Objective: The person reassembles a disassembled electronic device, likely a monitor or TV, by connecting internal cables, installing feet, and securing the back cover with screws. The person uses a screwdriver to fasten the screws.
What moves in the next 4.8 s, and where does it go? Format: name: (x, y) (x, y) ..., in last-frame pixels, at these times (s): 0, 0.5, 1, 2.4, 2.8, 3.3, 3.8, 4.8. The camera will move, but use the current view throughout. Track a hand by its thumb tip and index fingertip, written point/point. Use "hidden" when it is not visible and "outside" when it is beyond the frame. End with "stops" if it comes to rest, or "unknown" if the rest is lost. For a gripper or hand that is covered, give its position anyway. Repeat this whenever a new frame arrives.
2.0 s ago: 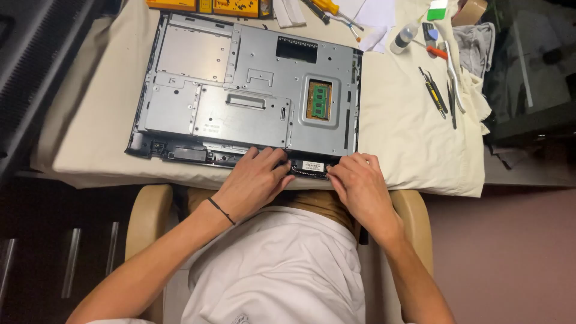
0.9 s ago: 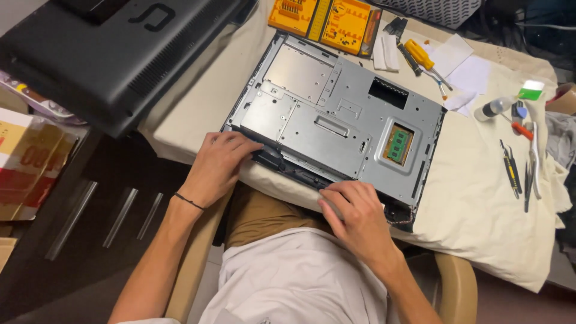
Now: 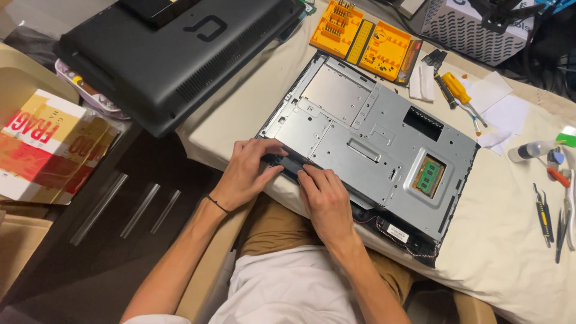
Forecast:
left hand: (283, 168)/(283, 146) (280, 169)/(286, 165) (274, 166)/(283, 166) (266, 167)/(282, 168) (275, 194)/(301, 191) (340, 232)/(356, 217) (352, 230)/(352, 221) (353, 230)/(356, 219)
right hand: (304, 181)/(300, 175) (304, 181)/(299, 176) (309, 205)/(312, 198) (300, 196)/(305, 178) (297, 267)/(300, 251) (349, 243)/(355, 226) (397, 260)/(402, 255) (363, 245)/(370, 224)

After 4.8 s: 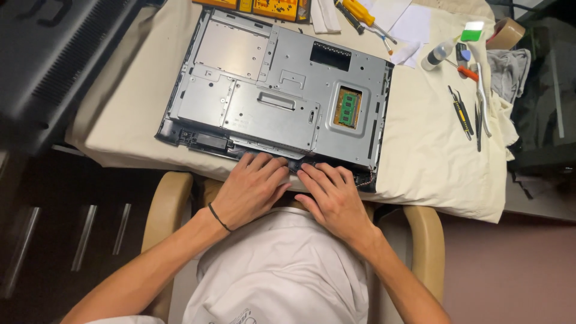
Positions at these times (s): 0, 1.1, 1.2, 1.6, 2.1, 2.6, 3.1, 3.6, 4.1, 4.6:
thin twisted speaker wire: (365, 184) (365, 184) (365, 184) (365, 184) (365, 184) (365, 184) (365, 184) (365, 184) (352, 176) (352, 183)
left hand: (286, 184)/(285, 173) (295, 183)/(288, 165) (294, 181)/(290, 163) (291, 178)/(292, 161) (290, 178)/(290, 167) (293, 178)/(296, 162) (296, 179)/(299, 162) (296, 179)/(301, 162) (296, 179)/(301, 162) (313, 191)/(320, 177)
right hand: (296, 195)/(298, 173) (292, 188)/(299, 168) (292, 186)/(298, 165) (294, 183)/(302, 163) (294, 188)/(300, 166) (299, 186)/(304, 170) (300, 191)/(303, 177) (305, 191)/(306, 170) (353, 179)/(350, 172) (364, 188)/(366, 191)

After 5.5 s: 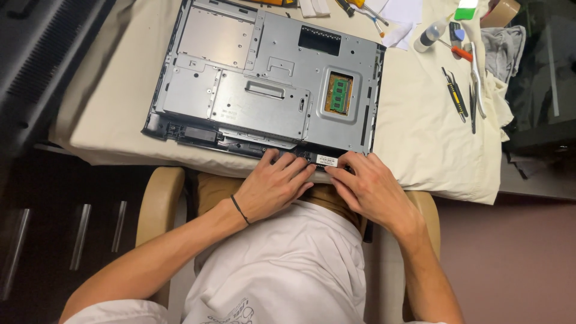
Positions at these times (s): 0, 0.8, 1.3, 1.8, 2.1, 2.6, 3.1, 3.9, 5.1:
left hand: (312, 183)/(312, 169) (311, 179)/(307, 169) (312, 180)/(311, 170) (312, 182)/(315, 170) (312, 182)/(316, 169) (337, 171)/(341, 162) (330, 160)/(335, 158) (343, 175)/(339, 169) (317, 161)/(317, 154)
right hand: (332, 178)/(330, 176) (335, 186)/(331, 180) (359, 176)/(362, 181) (355, 161)/(359, 163) (350, 158)/(354, 160) (351, 159)/(354, 160) (353, 159)/(355, 161) (358, 174)/(353, 167) (342, 166)/(341, 165)

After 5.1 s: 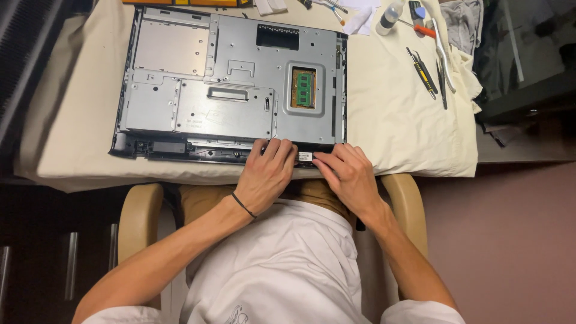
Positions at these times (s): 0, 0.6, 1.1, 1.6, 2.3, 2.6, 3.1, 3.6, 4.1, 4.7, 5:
thin twisted speaker wire: (316, 160) (315, 160) (320, 158) (319, 152) (317, 155) (318, 156) (319, 154) (322, 151) (327, 150) stops
left hand: (292, 158)/(290, 151) (293, 159)/(290, 150) (293, 158)/(290, 149) (296, 159)/(293, 152) (291, 159)/(295, 152) (290, 160)/(296, 152) (292, 159)/(295, 153) (288, 159)/(293, 151) (312, 166)/(314, 152) stops
right hand: (316, 160)/(316, 158) (315, 160)/(314, 158) (326, 157)/(323, 152) (322, 150)/(324, 150) (327, 161)/(321, 159) (322, 162)/(319, 160) (324, 168)/(323, 166) (337, 160)/(325, 156) (337, 153)/(334, 152) (343, 155)/(340, 153) (339, 154)/(338, 154)

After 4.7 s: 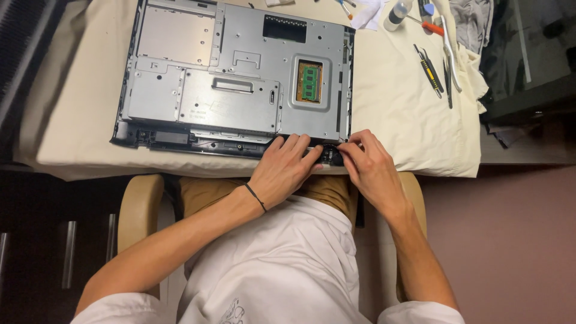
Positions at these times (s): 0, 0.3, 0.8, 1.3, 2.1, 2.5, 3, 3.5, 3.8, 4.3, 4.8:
left hand: (319, 162)/(317, 148) (316, 162)/(315, 147) (316, 162)/(315, 147) (318, 161)/(323, 149) (323, 163)/(320, 149) (321, 161)/(317, 148) (321, 162)/(317, 148) (319, 162)/(316, 148) (320, 163)/(317, 149) (238, 159)/(237, 151) (185, 161)/(109, 115)
right hand: (345, 152)/(343, 150) (342, 151)/(341, 150) (334, 150)/(332, 151) (345, 151)/(344, 150) (348, 159)/(341, 155) (349, 171)/(339, 154) (349, 150)/(350, 144) (344, 147)/(347, 146) (346, 149)/(348, 144) (346, 145)/(352, 136) (329, 170)/(354, 121)

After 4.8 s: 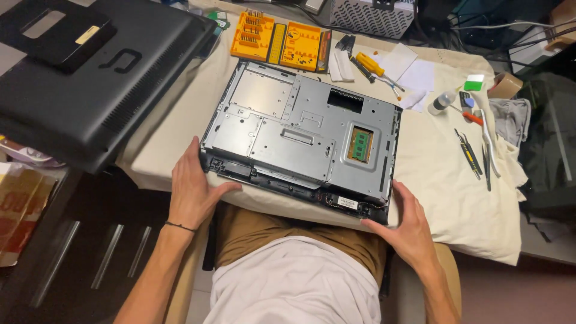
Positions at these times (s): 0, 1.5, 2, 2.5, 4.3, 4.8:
black plastic back cover with stand: (97, 76) (97, 76) (113, 77) (124, 78) (91, 21) (93, 28)
left hand: (240, 188)/(195, 139) (164, 91)/(149, 72) unknown

